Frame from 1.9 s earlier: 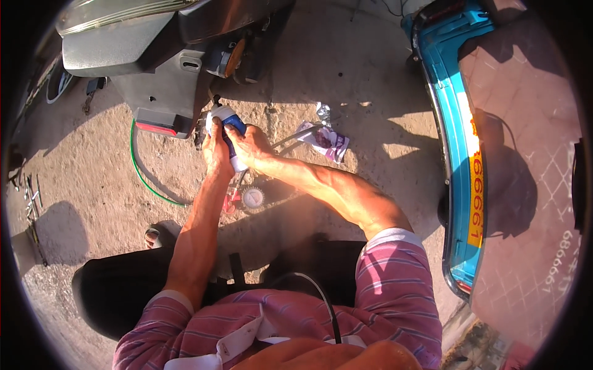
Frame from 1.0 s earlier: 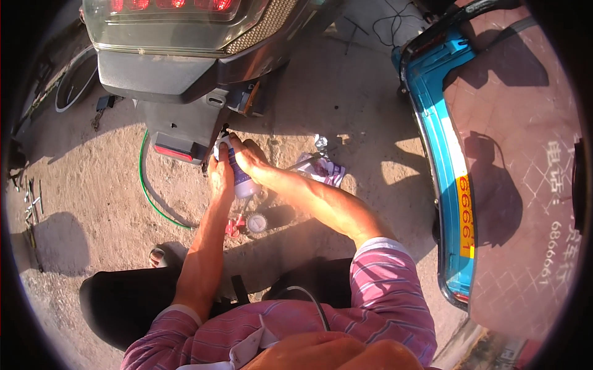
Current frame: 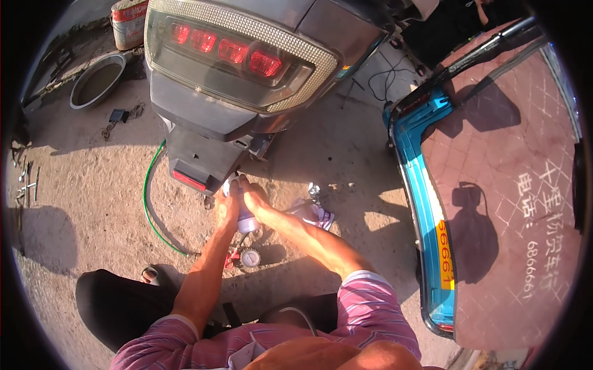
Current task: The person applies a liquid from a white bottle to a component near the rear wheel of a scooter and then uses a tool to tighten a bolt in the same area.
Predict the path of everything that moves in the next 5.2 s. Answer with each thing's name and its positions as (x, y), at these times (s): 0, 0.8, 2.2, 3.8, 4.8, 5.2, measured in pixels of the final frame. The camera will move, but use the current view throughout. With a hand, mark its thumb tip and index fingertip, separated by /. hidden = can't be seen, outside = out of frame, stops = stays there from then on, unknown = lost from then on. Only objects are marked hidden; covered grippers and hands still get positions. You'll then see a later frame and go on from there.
white bottle with blue label: (241, 205) (238, 205) (237, 231) (260, 196) (265, 200) (263, 213)
left hand: (233, 183)/(232, 183) (235, 186)/(235, 187) (251, 224)/(247, 216) (273, 222)/(260, 204) (271, 219)/(267, 208) (242, 193)/(247, 187)
right hand: (244, 175)/(242, 191) (246, 168)/(245, 177) (251, 179)/(249, 189) (258, 208)/(259, 208) (258, 208)/(259, 202) (257, 217)/(267, 213)

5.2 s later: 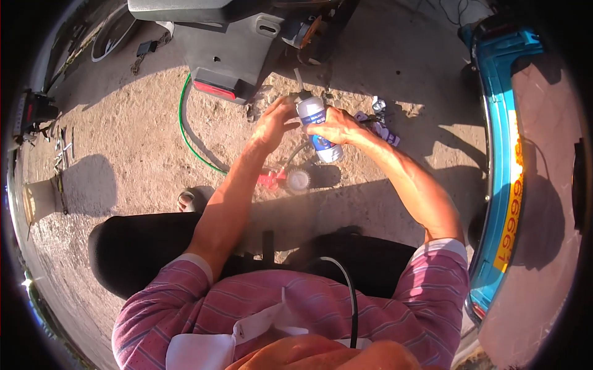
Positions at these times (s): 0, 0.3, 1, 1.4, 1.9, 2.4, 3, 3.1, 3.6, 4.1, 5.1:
white bottle with blue label: (318, 127) (300, 118) (289, 119) (286, 121) (281, 122) (276, 124) (282, 122) (281, 122) (283, 121) (284, 119) (292, 109)
left hand: (292, 102)/(299, 96) (274, 89)/(284, 90) (270, 80)/(279, 81) (268, 79)/(278, 80) (265, 78)/(272, 80) (266, 75)/(276, 74) (267, 78)/(277, 77) (266, 78)/(276, 77) (266, 77)/(276, 77) (275, 90)/(293, 95) (284, 104)/(303, 116)
right hand: (309, 131)/(323, 127) (291, 124)/(314, 126) (281, 126)/(303, 124) (279, 127)/(295, 130) (277, 69)/(278, 66) (270, 73)/(266, 70) (273, 71)/(271, 68) (273, 69)/(273, 67) (273, 66)/(275, 61) (280, 75)/(280, 82) (289, 104)/(288, 115)

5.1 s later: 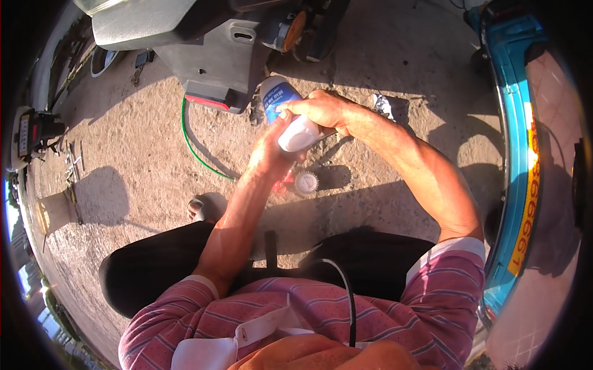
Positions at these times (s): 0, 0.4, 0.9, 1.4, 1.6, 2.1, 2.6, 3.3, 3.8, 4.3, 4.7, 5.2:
white bottle with blue label: (287, 113) (288, 113) (283, 115) (288, 115) (287, 116) (283, 120) (278, 119) (286, 124) (340, 135) (388, 99) (382, 91) (382, 91)
left hand: (278, 109)/(300, 118) (279, 108)/(301, 120) (277, 114)/(293, 120) (291, 116)/(304, 126) (286, 120)/(295, 124) (273, 113)/(288, 115) (272, 101)/(279, 106) (284, 116)/(287, 118) (327, 150)/(321, 154) (319, 152)/(315, 156) (312, 142)/(308, 149) (304, 139)/(302, 147)
right hand: (283, 109)/(284, 119) (283, 100)/(286, 118) (281, 104)/(283, 119) (275, 95)/(277, 109) (270, 105)/(280, 111) (270, 102)/(280, 117) (276, 97)/(288, 119) (263, 75)/(268, 74) (326, 80)/(325, 88) (370, 67)/(375, 65) (317, 109)/(317, 103) (310, 109)/(308, 105)

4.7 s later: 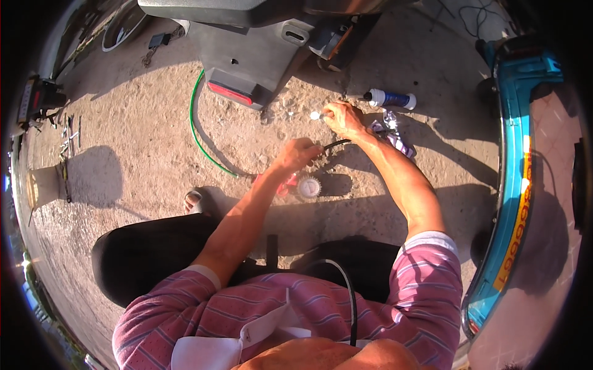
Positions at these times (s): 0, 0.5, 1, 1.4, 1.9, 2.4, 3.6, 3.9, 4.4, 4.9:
left hand: (320, 148)/(315, 155) (313, 145)/(309, 152) (309, 138)/(306, 145) (299, 133)/(299, 140) (294, 130)/(295, 136) (293, 130)/(296, 134) (292, 133)/(296, 135) (292, 133)/(296, 135) (293, 131)/(295, 137) (290, 122)/(291, 127)
right hand: (328, 117)/(329, 111) (319, 116)/(318, 111) (322, 119)/(324, 114) (307, 89)/(308, 91) (293, 80)/(289, 72) (288, 78)/(288, 70) (285, 72)/(288, 67) (289, 74)/(286, 65) (291, 82)/(285, 67) (310, 86)/(308, 88)

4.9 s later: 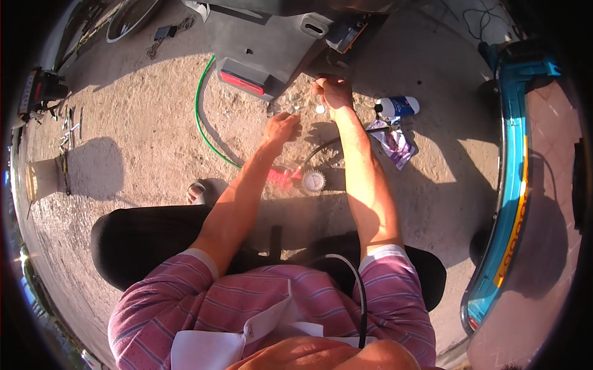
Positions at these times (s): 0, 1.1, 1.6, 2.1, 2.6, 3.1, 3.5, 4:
small metal valve tool: hidden (312, 112) (303, 101) (298, 92) (308, 76) (308, 74) (301, 75) (295, 77)
left hand: (301, 114)/(302, 120) (308, 109)/(312, 112) (302, 100)/(302, 102) (288, 85)/(289, 88) (296, 72)/(304, 77) (303, 76)/(307, 78) (293, 83)/(299, 79) (288, 93)/(293, 90)
right hand: (323, 80)/(321, 81) (316, 107)/(318, 107) (310, 97)/(313, 94) (303, 96)/(305, 98) (302, 80)/(300, 84) (304, 78)/(301, 79) (305, 77)/(301, 84) (298, 75)/(298, 80)

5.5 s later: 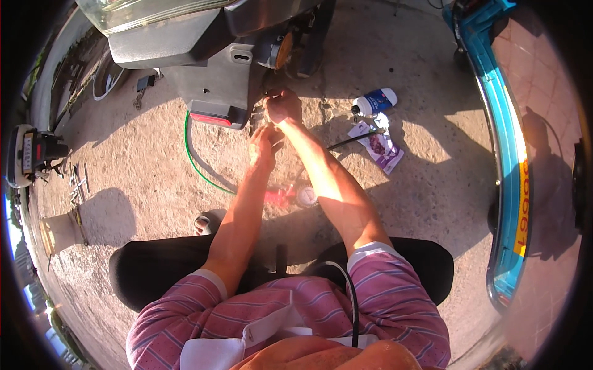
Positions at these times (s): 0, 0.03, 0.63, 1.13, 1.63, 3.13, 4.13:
left hand: (267, 125)/(271, 124) (268, 126)/(271, 124) (271, 127)/(274, 127) (272, 129)/(277, 128) (270, 130)/(275, 128) (268, 128)/(274, 125) (264, 92)/(274, 89)

